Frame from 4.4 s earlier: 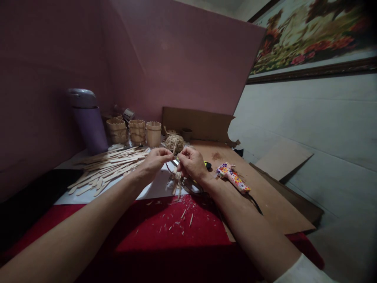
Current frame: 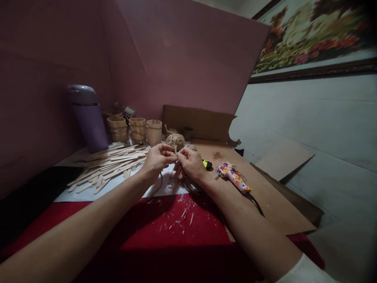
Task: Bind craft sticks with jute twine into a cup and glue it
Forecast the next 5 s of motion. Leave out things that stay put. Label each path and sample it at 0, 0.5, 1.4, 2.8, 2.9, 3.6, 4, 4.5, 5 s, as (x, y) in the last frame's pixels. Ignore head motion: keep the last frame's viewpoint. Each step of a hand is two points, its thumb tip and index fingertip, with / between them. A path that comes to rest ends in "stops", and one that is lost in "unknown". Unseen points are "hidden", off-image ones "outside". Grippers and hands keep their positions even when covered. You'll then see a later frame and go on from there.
left hand: (180, 157)/(174, 150) (178, 156)/(173, 148) (180, 155)/(174, 148) (176, 154)/(171, 150) (176, 154)/(172, 150) (176, 154)/(174, 151) (180, 159)/(180, 160) (180, 159)/(179, 159) (181, 158)/(176, 161)

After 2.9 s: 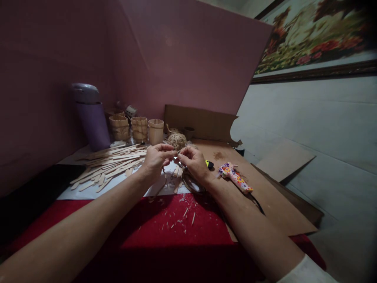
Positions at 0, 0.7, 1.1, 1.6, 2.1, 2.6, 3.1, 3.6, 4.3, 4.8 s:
left hand: (178, 153)/(174, 149) (179, 153)/(176, 150) (182, 159)/(182, 159) (182, 158)/(181, 159) (183, 157)/(178, 161) (183, 154)/(179, 157) (183, 154)/(177, 158) (176, 150)/(172, 152) (183, 156)/(181, 156) (183, 155)/(182, 157)
right hand: (176, 154)/(180, 157) (179, 151)/(183, 154) (180, 151)/(185, 154) (180, 151)/(184, 155) (179, 151)/(184, 153) (178, 150)/(183, 153) (178, 150)/(183, 153) (174, 159)/(177, 164) (182, 147)/(184, 152) (182, 149)/(184, 153)

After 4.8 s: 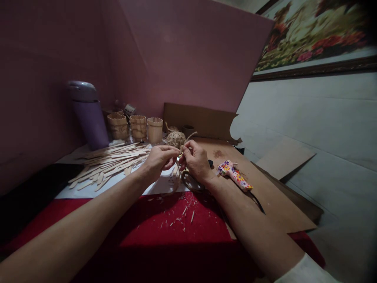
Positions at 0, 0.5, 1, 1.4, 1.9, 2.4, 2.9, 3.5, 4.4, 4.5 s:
short length of jute twine: (181, 150) (179, 150) (177, 150) (177, 148) (178, 150) (173, 151) (175, 151) (178, 152) stops
left hand: (182, 153)/(181, 155) (182, 152)/(178, 155) (181, 152)/(176, 155) (178, 151)/(176, 152) (180, 150)/(175, 153) (174, 150)/(170, 153) (178, 151)/(174, 154) (180, 152)/(177, 154) stops
right hand: (180, 147)/(183, 152) (185, 145)/(181, 145) (180, 151)/(177, 153) (181, 149)/(181, 151) (179, 151)/(181, 152) (173, 155)/(177, 162) (178, 152)/(179, 157) (178, 150)/(179, 155) (180, 147)/(182, 150) (179, 147)/(181, 150)

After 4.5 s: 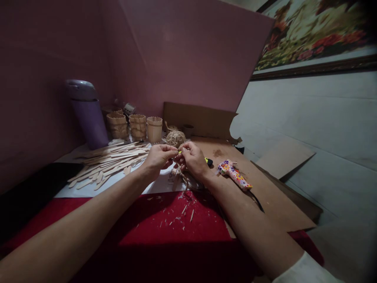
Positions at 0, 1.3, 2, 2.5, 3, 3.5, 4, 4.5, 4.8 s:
short length of jute twine: (179, 152) (180, 152) (178, 148) (178, 150) (174, 150) (171, 151) (174, 151) (175, 151) (177, 151)
left hand: (181, 152)/(178, 153) (184, 154)/(179, 158) (180, 149)/(176, 152) (181, 149)/(173, 154) (176, 147)/(168, 152) (172, 148)/(168, 151) (173, 150)/(170, 152) (174, 151)/(172, 153) (176, 152)/(173, 154)
right hand: (178, 146)/(180, 149) (179, 146)/(181, 150) (180, 148)/(181, 152) (179, 150)/(182, 152) (171, 155)/(176, 160) (172, 158)/(173, 162) (176, 152)/(176, 157) (179, 153)/(178, 156) (179, 150)/(180, 153)

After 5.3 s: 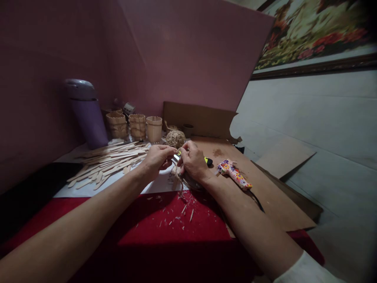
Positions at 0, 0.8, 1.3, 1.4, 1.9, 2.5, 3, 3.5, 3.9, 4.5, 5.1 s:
short length of jute twine: (178, 151) (179, 150) (178, 157) (178, 158) (177, 149) (178, 150) (178, 150) (179, 148) (171, 147) (178, 148) (178, 151)
left hand: (180, 152)/(176, 156) (178, 151)/(174, 155) (181, 157)/(175, 161) (182, 159)/(174, 163) (179, 150)/(175, 153) (176, 151)/(168, 155) (180, 149)/(175, 154) (176, 145)/(172, 153) (155, 141)/(153, 149) (177, 148)/(176, 149) (180, 152)/(177, 157)
right hand: (180, 149)/(180, 151) (186, 140)/(185, 144) (180, 149)/(181, 154) (179, 149)/(182, 154) (179, 148)/(183, 155) (181, 148)/(181, 154) (179, 144)/(178, 155) (186, 142)/(186, 148) (190, 141)/(190, 147) (182, 146)/(183, 153) (180, 149)/(179, 155)

